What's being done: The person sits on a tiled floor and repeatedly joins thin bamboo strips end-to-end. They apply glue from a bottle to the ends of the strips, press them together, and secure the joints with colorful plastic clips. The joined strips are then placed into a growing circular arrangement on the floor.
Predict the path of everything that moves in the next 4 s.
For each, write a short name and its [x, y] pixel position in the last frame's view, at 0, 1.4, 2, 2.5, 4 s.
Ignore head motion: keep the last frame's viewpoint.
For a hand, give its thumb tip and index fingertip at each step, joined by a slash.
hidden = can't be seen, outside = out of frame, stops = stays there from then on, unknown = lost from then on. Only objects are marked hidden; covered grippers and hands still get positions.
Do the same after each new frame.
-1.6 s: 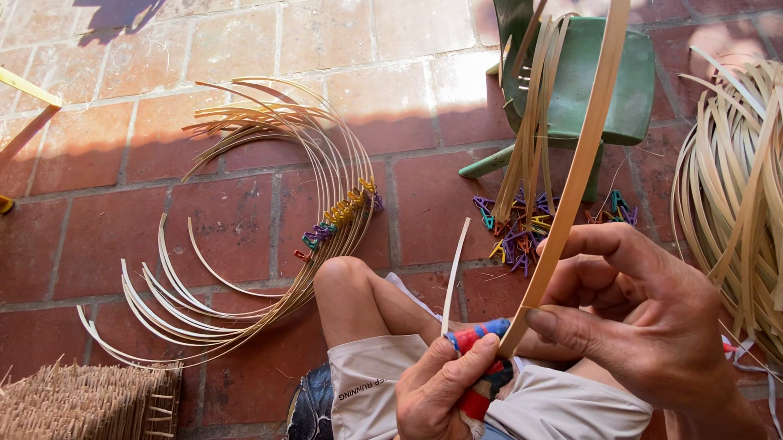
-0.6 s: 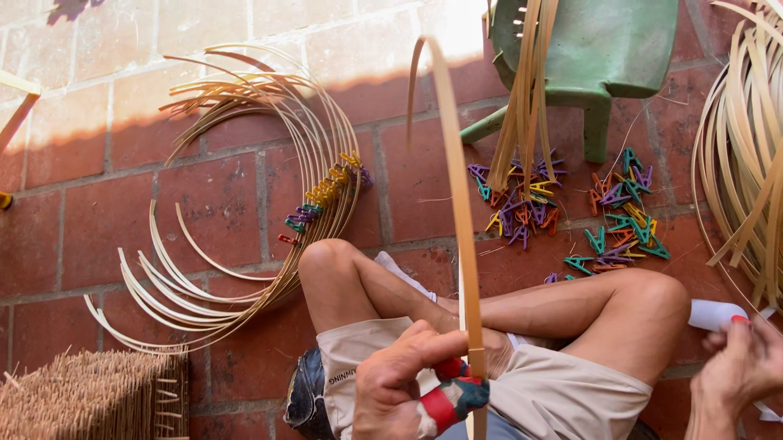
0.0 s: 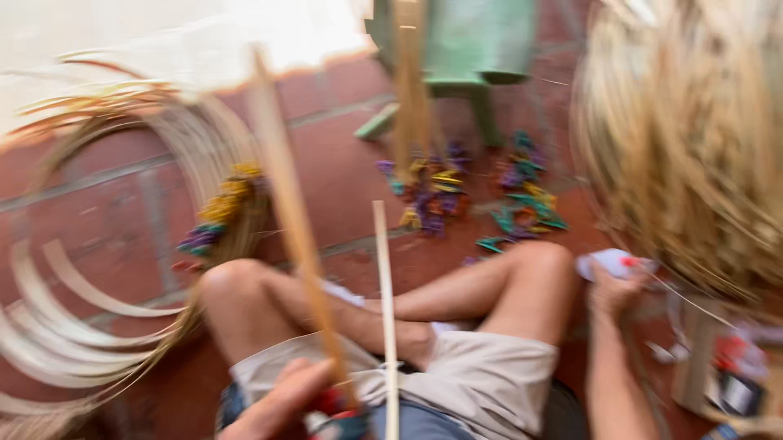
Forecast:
white glue bottle with red cap: [612, 264] [466, 359] [611, 247] [590, 266] [590, 266]
wide tan bamboo strip: [288, 202] [345, 168] [312, 189] [325, 194] [394, 161]
pale thin bamboo strip: [388, 318] [338, 321] [379, 320] [382, 304] [345, 319]
left hand: [323, 417]/[326, 376] [391, 409]/[379, 349] [340, 424]/[339, 350] [349, 408]/[350, 348] [395, 426]/[395, 376]
right hand: [591, 251]/[646, 244] [513, 355]/[491, 317] [601, 244]/[638, 232] [494, 251]/[500, 245] [472, 413]/[411, 379]

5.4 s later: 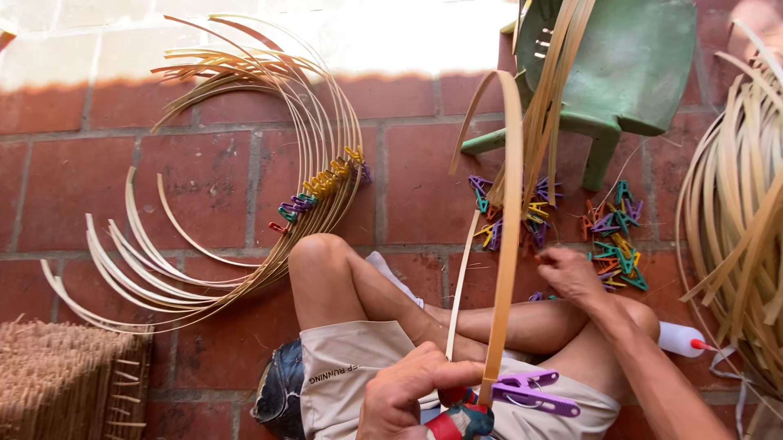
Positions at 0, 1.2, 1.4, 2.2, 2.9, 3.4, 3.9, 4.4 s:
wide tan bamboo strip: [514, 171] [544, 140] [394, 173] [266, 141] hidden hidden hidden hidden
pale thin bamboo strip: [458, 299] [440, 335] [437, 328] [73, 324] hidden hidden hidden hidden
purple plastic clip: [533, 394] [542, 438] [425, 342] [243, 227] hidden hidden hidden hidden
orange plastic clip: hidden [442, 382] [326, 327] [216, 213] [278, 221] stops
pale thin bamboo strip: hidden hidden hidden hidden hidden hidden [330, 287] [376, 255]
left hand: [473, 418]/[476, 373] [451, 427]/[456, 399] [338, 377]/[339, 351] [223, 232]/[228, 231] [262, 238]/[263, 227] [386, 242]/[400, 233] outside [258, 280]/[267, 233]
right hand: [542, 261]/[540, 252] [455, 413]/[394, 309] [640, 242]/[616, 168] [589, 311]/[593, 304] [566, 228]/[569, 221] [551, 213]/[548, 211] [466, 332]/[471, 324] [517, 181]/[544, 172]

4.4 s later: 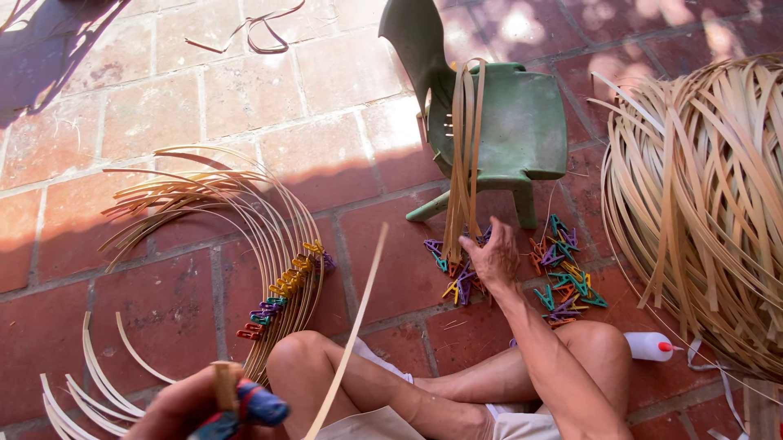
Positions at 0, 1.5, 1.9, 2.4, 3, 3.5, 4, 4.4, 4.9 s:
pale thin bamboo strip: [349, 348] [420, 371] [428, 350] [410, 352] [386, 378] outside [403, 408] [379, 413] [401, 395]
wide tan bamboo strip: hidden [466, 144] [513, 143] [501, 212] [498, 209] [413, 227] [436, 224] [480, 221] [429, 236]
left hand: [235, 409]/[237, 356] [383, 427]/[358, 373] [402, 425]/[403, 367] [437, 439]/[430, 406] outside/[432, 434] outside/[372, 426] outside/[400, 429] outside outside
right hand: [466, 236]/[487, 223] [462, 225]/[465, 227] [496, 240]/[491, 235] [472, 365]/[466, 342] [466, 398]/[461, 378] [390, 392]/[391, 383] [415, 428]/[401, 379] [455, 417]/[448, 355] outside/[429, 401]

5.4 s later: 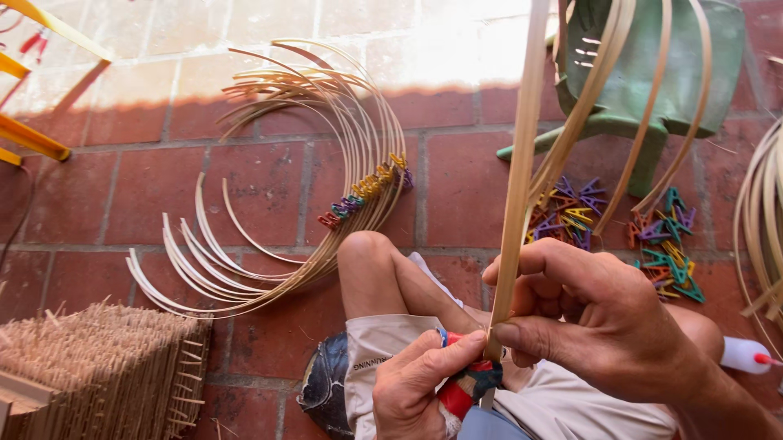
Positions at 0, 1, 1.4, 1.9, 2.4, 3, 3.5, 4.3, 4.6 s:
white glue bottle with red cap: [744, 356] [744, 356] [744, 356] [744, 356] [744, 356] [744, 356] [744, 356] [747, 357] outside
pale thin bamboo strip: [487, 397] [367, 229] [334, 220] [455, 243] [466, 281] [486, 271] [501, 271] [507, 305] [499, 294]
wide tan bamboo strip: [526, 122] [456, 27] [383, 0] [502, 96] [475, 154] [442, 175] [465, 181] [487, 182] [494, 181]
left hand: [487, 370]/[480, 336] [419, 313]/[397, 283] [393, 290]/[377, 256] [480, 319]/[473, 293] [482, 364]/[473, 312] [498, 361]/[494, 316] [514, 381]/[514, 331] [526, 393]/[526, 340] [534, 386]/[529, 327]
right hand: [505, 336]/[488, 280] [433, 262]/[422, 184] [371, 206]/[355, 108] [499, 257]/[493, 214] [493, 318]/[480, 277] [502, 373]/[515, 366] [514, 384]/[523, 380] [724, 331]/outside [757, 343]/outside

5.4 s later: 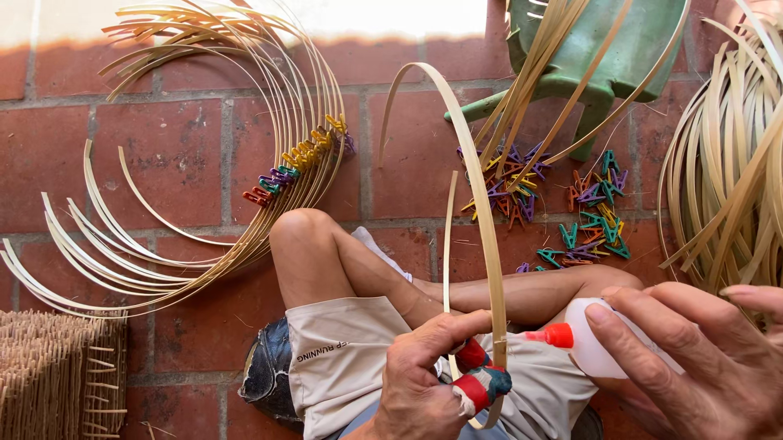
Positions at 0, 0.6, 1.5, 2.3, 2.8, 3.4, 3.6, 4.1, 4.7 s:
white glue bottle with red cap: [606, 339] [604, 326] hidden [662, 307] stops
pale thin bamboo strip: [447, 281] [448, 280] [471, 295] [456, 244] [451, 199] [448, 288] [454, 282] [448, 296] [446, 218]
wide tan bamboo strip: [471, 159] [476, 156] [487, 145] [465, 170] [457, 157] [371, 150] [412, 162] [463, 151] [470, 149]
teal plastic clip: hidden hidden hidden [511, 359] [513, 360] [422, 354] [446, 356] [509, 362] [535, 377]
purple plastic clip: hidden hidden hidden hidden hidden hidden hidden [612, 231] [518, 252]
left hand: [492, 378]/[496, 319] [490, 380]/[495, 324] [406, 385]/[424, 338] [470, 404]/[465, 352] [465, 409]/[464, 350] [379, 384]/[389, 343] [400, 385]/[409, 344] [463, 397]/[461, 353] [455, 391]/[457, 372]
right hand: [609, 375]/[598, 309] [593, 344]/[627, 285] [626, 278]/[629, 275] [543, 369]/[539, 339] [564, 372]/[548, 319] [547, 223]/[553, 228] [528, 211]/[525, 203] [614, 237]/[602, 202] [397, 376]/[417, 341]

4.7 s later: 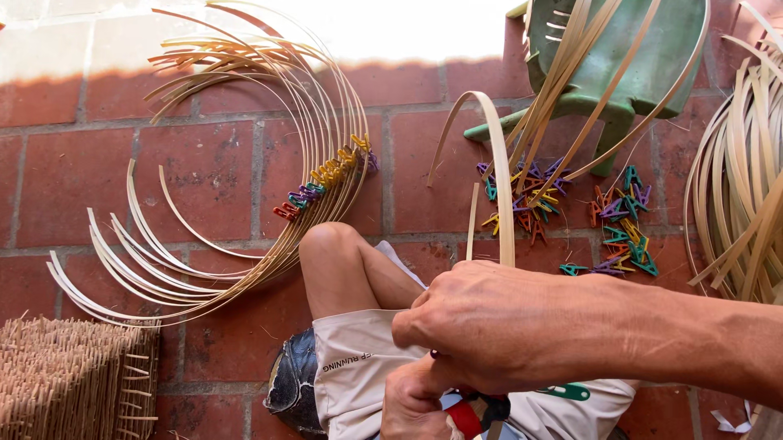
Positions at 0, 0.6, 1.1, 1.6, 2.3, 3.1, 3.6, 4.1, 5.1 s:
pale thin bamboo strip: [471, 232] [491, 344] [138, 221] [118, 296] hidden hidden hidden hidden hidden
wide tan bamboo strip: [502, 165] [356, 152] [281, 127] [259, 119] [248, 100] stops
teal plastic clip: [565, 391] [428, 308] outside [267, 240] hidden hidden hidden hidden hidden
purple plastic clip: [518, 272] [350, 309] outside [251, 226] [270, 225] stops
pale thin bamboo strip: hidden hidden hidden hidden [550, 81] [349, 248] [472, 205] [456, 255] [459, 272]
wide tan bamboo strip: hidden hidden hidden hidden hidden hidden [593, 6] [627, 98] [607, 122]
left hand: [483, 404]/[485, 385] [356, 364]/[379, 331] outside [259, 238]/[255, 240] [283, 246]/[290, 236] outside [406, 304]/[417, 252] [481, 346]/[482, 307] [470, 359]/[466, 333]
right hand: [429, 385]/[447, 350] [576, 243]/[569, 206] [558, 303]/[559, 295] [552, 293]/[552, 288] [518, 149]/[525, 157] [493, 204]/[493, 198] [515, 157]/[511, 155] [533, 287]/[532, 256] [496, 341]/[504, 310]

